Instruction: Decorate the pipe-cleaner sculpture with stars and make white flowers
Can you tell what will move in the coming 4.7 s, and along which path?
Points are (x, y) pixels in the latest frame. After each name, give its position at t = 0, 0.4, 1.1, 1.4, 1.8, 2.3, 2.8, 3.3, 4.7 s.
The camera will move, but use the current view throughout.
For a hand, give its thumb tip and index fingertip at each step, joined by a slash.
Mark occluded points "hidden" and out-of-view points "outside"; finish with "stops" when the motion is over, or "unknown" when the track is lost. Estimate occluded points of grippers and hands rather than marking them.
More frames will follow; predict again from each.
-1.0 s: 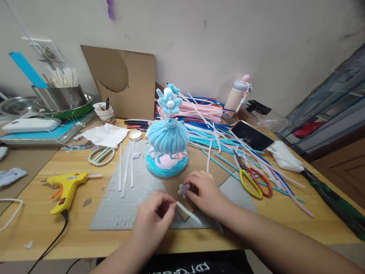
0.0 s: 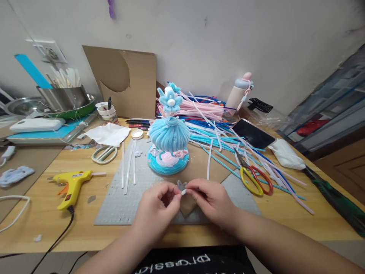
white pipe cleaner: (184, 192) (188, 194) (188, 193) (191, 195) (189, 199) (184, 196) (186, 194) (188, 196) (194, 204)
left hand: (179, 194)/(180, 198) (184, 194)/(187, 196) (185, 194)/(187, 198) (183, 193)/(185, 195) (185, 188)/(180, 190) (183, 189)/(182, 192) (182, 192)/(183, 195) (187, 197)/(185, 202) (188, 204)/(194, 206)
right hand: (188, 194)/(185, 194) (194, 198)/(190, 201) (193, 194)/(193, 203) (199, 212)/(191, 214) (193, 202)/(187, 206) (193, 212)/(191, 216) (192, 207)/(192, 212) (191, 196)/(192, 206) (188, 203)/(196, 205)

